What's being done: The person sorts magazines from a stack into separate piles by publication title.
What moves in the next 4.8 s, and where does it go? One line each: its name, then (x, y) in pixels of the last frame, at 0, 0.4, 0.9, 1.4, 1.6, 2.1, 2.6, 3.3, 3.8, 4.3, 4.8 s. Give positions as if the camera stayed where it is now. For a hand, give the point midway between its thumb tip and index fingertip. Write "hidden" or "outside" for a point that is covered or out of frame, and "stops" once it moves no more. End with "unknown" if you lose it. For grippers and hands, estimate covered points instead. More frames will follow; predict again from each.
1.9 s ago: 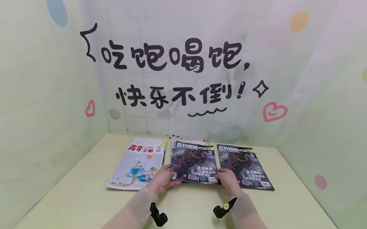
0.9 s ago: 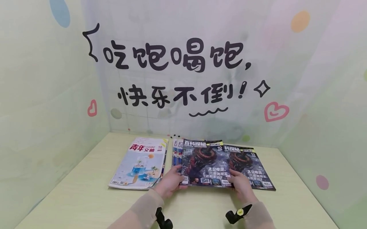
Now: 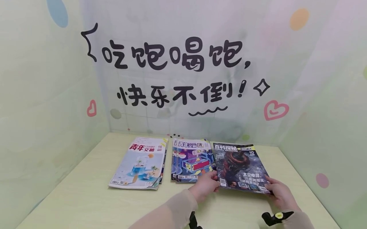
left hand: (213, 177) (220, 180) (221, 184) (210, 183) (196, 178) (172, 166) (172, 165) (172, 166) (170, 166) (169, 166) (166, 165)
right hand: (258, 179) (263, 180) (263, 181) (264, 179) (256, 173) (222, 166) (211, 169) (207, 170) (208, 167) (207, 169) (205, 167)

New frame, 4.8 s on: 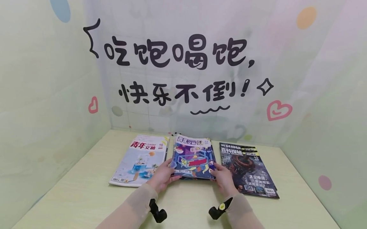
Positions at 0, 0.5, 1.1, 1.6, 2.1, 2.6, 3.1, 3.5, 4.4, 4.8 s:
purple cartoon magazine: (193, 157) (185, 158) (162, 155) (142, 160) (137, 169) stops
left hand: (167, 164) (159, 164) (135, 163) (114, 169) (109, 173) (110, 171) (140, 162) (162, 162) (167, 167) (168, 165)
right hand: (206, 166) (198, 166) (178, 164) (159, 168) (152, 175) (151, 178) (170, 171) (195, 165) (205, 168) (205, 168)

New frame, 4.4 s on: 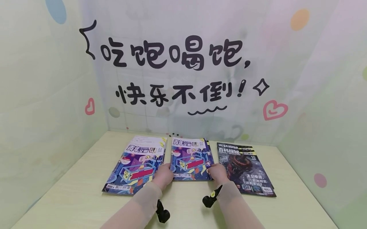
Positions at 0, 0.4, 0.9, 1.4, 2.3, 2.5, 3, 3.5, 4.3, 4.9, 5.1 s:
purple cartoon magazine: (190, 159) (191, 159) (191, 158) (190, 158) (185, 158) (178, 158) (155, 162) (138, 168) (135, 173) stops
left hand: (165, 168) (166, 166) (166, 165) (165, 165) (159, 165) (152, 166) (128, 170) (107, 177) (107, 174) (158, 166) (167, 165)
right hand: (203, 168) (203, 169) (203, 168) (204, 168) (200, 168) (194, 169) (173, 173) (154, 178) (151, 184) (190, 167) (200, 164)

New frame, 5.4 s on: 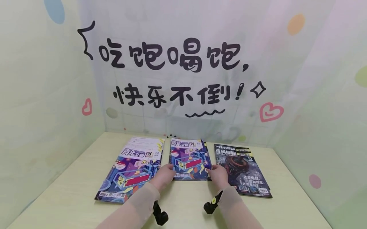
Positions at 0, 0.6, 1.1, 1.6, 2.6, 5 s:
right hand: (203, 167) (202, 171) (202, 171) (201, 170) (202, 170) (153, 187)

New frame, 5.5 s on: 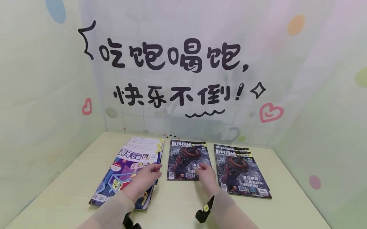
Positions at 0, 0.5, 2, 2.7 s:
left hand: (155, 168) (168, 165) (164, 170) unknown
right hand: (191, 167) (201, 166) (206, 170) unknown

